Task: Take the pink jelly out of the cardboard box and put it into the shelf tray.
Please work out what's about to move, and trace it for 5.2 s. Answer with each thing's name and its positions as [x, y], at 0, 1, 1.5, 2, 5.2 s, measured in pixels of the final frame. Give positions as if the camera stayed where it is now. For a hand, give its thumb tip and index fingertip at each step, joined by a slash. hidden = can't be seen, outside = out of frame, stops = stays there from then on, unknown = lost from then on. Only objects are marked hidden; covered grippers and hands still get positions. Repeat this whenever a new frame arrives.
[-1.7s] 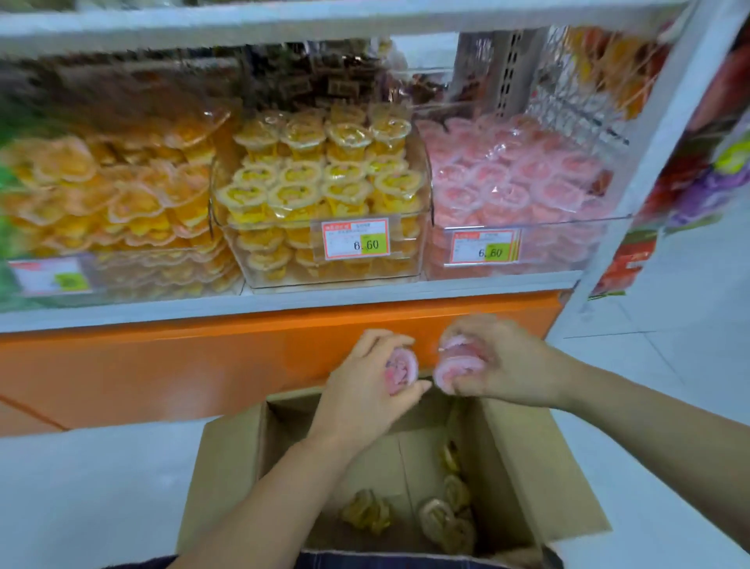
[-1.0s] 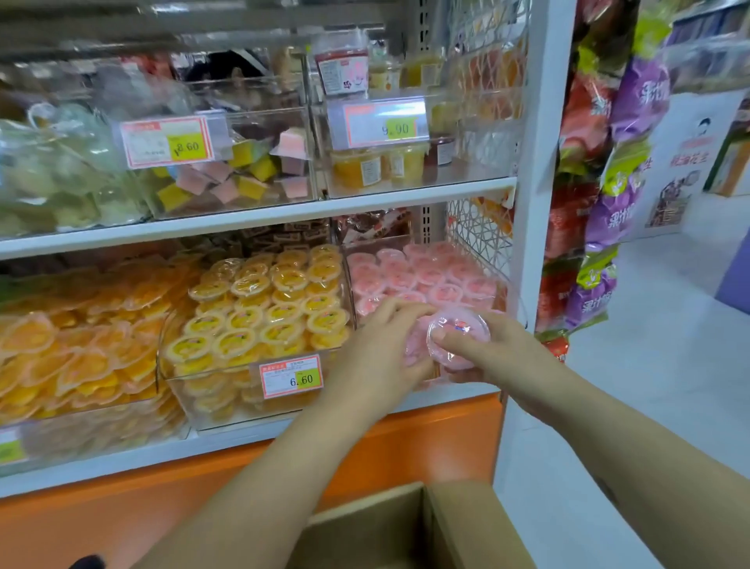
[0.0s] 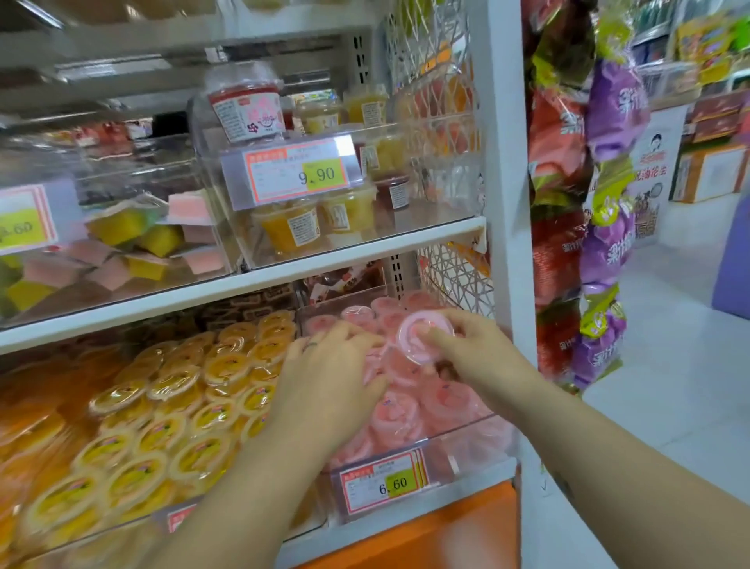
pink jelly cup: [374, 361] [405, 365] [397, 362] [403, 365] hidden
bunch of pink jelly cups: [424, 337] [492, 382] [485, 378] [488, 379] [342, 346]
left hand: [396, 361]/[391, 320] [442, 422]/[442, 409] [415, 436]/[436, 406] [428, 425]/[439, 404] unknown
right hand: [418, 329]/[408, 328] [495, 370]/[469, 347] [489, 393]/[467, 367] [481, 391]/[464, 362] [341, 364]/[335, 339]

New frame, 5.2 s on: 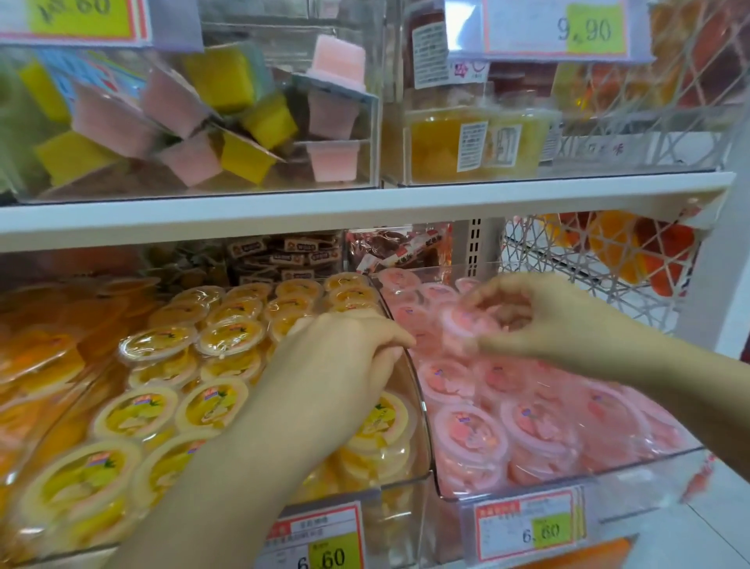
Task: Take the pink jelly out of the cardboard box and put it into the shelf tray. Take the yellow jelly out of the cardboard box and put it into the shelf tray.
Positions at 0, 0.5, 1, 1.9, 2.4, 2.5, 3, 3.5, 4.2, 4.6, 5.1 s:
bunch of pink jelly cups: [466, 326] [441, 278] hidden hidden hidden hidden hidden hidden hidden hidden hidden
right hand: [463, 349]/[455, 315] [425, 286]/[431, 269] [469, 356]/[456, 322] outside outside outside outside outside outside outside outside

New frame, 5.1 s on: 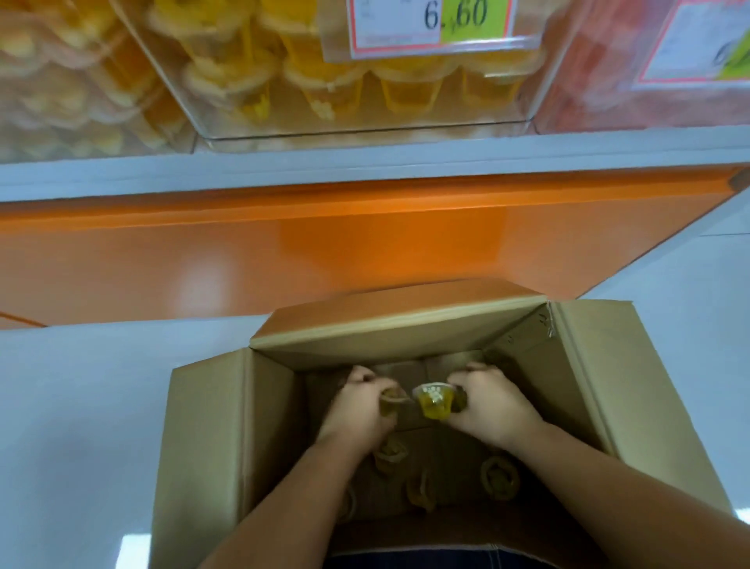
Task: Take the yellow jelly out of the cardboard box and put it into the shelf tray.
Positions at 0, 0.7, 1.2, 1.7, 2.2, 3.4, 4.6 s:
yellow jelly cup: [393, 400] [254, 206] outside outside outside outside outside
bunch of yellow jelly cups: [438, 400] [569, 195] hidden outside outside outside hidden
left hand: [394, 408]/[401, 381] [341, 259]/[376, 118] outside outside outside outside unknown
right hand: [435, 406]/[443, 401] [508, 303]/[513, 163] outside outside outside outside unknown

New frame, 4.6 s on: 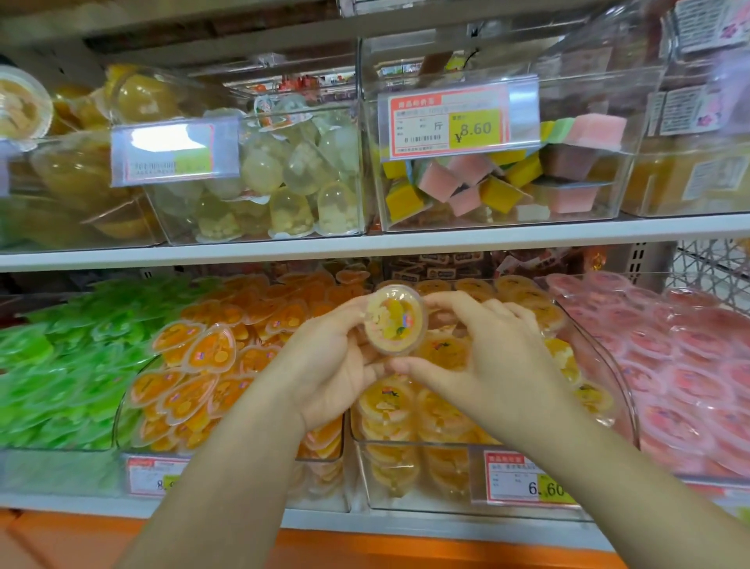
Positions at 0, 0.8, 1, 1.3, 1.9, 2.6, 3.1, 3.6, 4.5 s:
yellow jelly cup: [395, 319] [385, 335] [395, 354] [384, 349] [389, 345] [381, 346] stops
bunch of yellow jelly cups: [446, 352] [444, 355] [443, 353] [439, 349] [436, 344] [549, 350] [554, 357] [584, 324] [545, 317]
left hand: [376, 304]/[407, 292] [375, 310]/[372, 316] [380, 324]/[378, 333] [375, 325]/[371, 314] [380, 348]/[403, 322] [509, 349]/[512, 316] [534, 349]/[508, 331] [472, 359]/[511, 374] [538, 304]/[543, 307]
right hand: [390, 364]/[407, 303] [437, 375]/[426, 339] [443, 378]/[427, 350] [452, 415]/[436, 372] [446, 384]/[436, 367] [528, 358]/[517, 316] [537, 355]/[555, 333] [601, 313]/[575, 295] [545, 314]/[545, 291]

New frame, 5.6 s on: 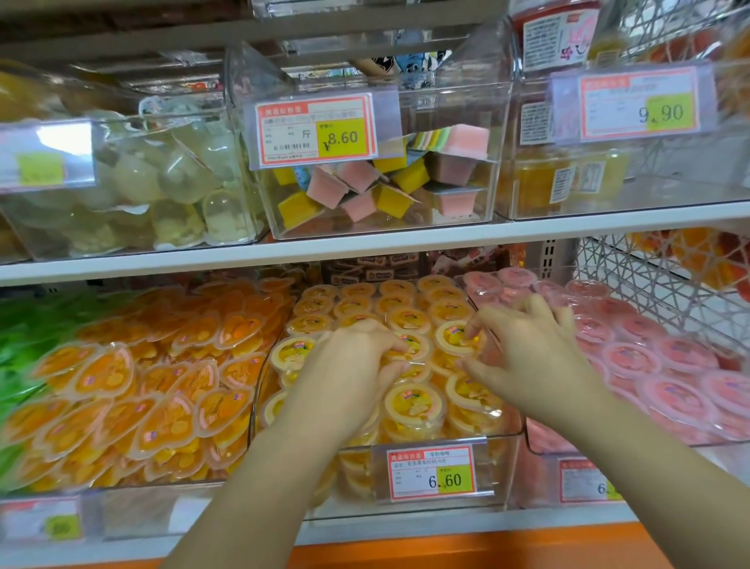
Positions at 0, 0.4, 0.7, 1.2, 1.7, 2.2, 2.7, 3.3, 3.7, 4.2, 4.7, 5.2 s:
bunch of yellow jelly cups: hidden hidden hidden outside outside outside outside outside outside outside outside [347, 375]
bunch of yellow jelly cups: hidden hidden hidden outside outside outside outside outside outside outside [469, 482] [412, 357]
left hand: [410, 357]/[411, 338] [414, 354]/[414, 333] [415, 360]/[419, 344] outside outside outside outside outside outside outside outside/[386, 519] [356, 374]/[363, 314]
right hand: [450, 353]/[461, 327] [448, 356]/[462, 331] [463, 357]/[478, 338] outside outside outside outside outside outside outside [457, 553]/[415, 492] [468, 402]/[412, 368]

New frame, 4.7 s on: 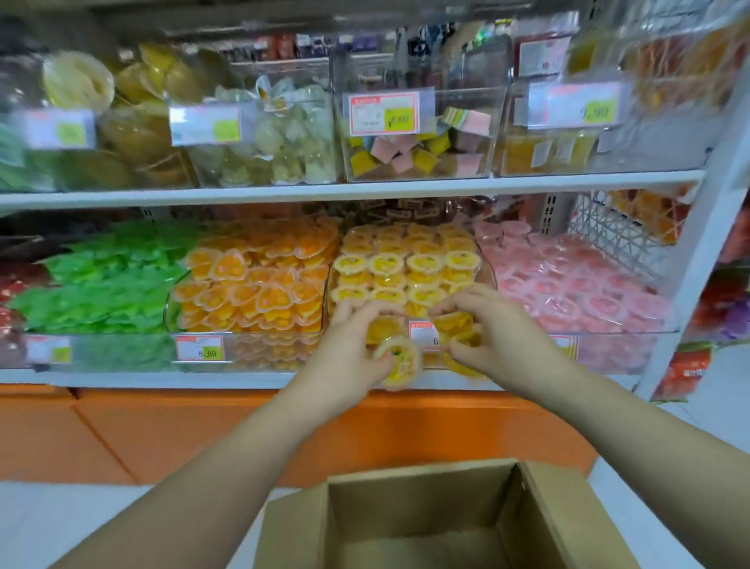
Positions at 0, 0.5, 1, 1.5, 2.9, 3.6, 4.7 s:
bunch of yellow jelly cups: [394, 351] [390, 264] [390, 271] stops
bunch of yellow jelly cups: [457, 337] [428, 276] [427, 285] [427, 283] [433, 288] stops
left hand: [397, 352]/[412, 312] [393, 268]/[401, 230] [395, 271]/[389, 241] [390, 268]/[385, 243] stops
right hand: [444, 344]/[426, 315] [462, 297]/[428, 271] [429, 311]/[429, 273] [419, 297]/[422, 274] [419, 290]/[440, 280] [433, 307]/[426, 288] [428, 306]/[428, 281]

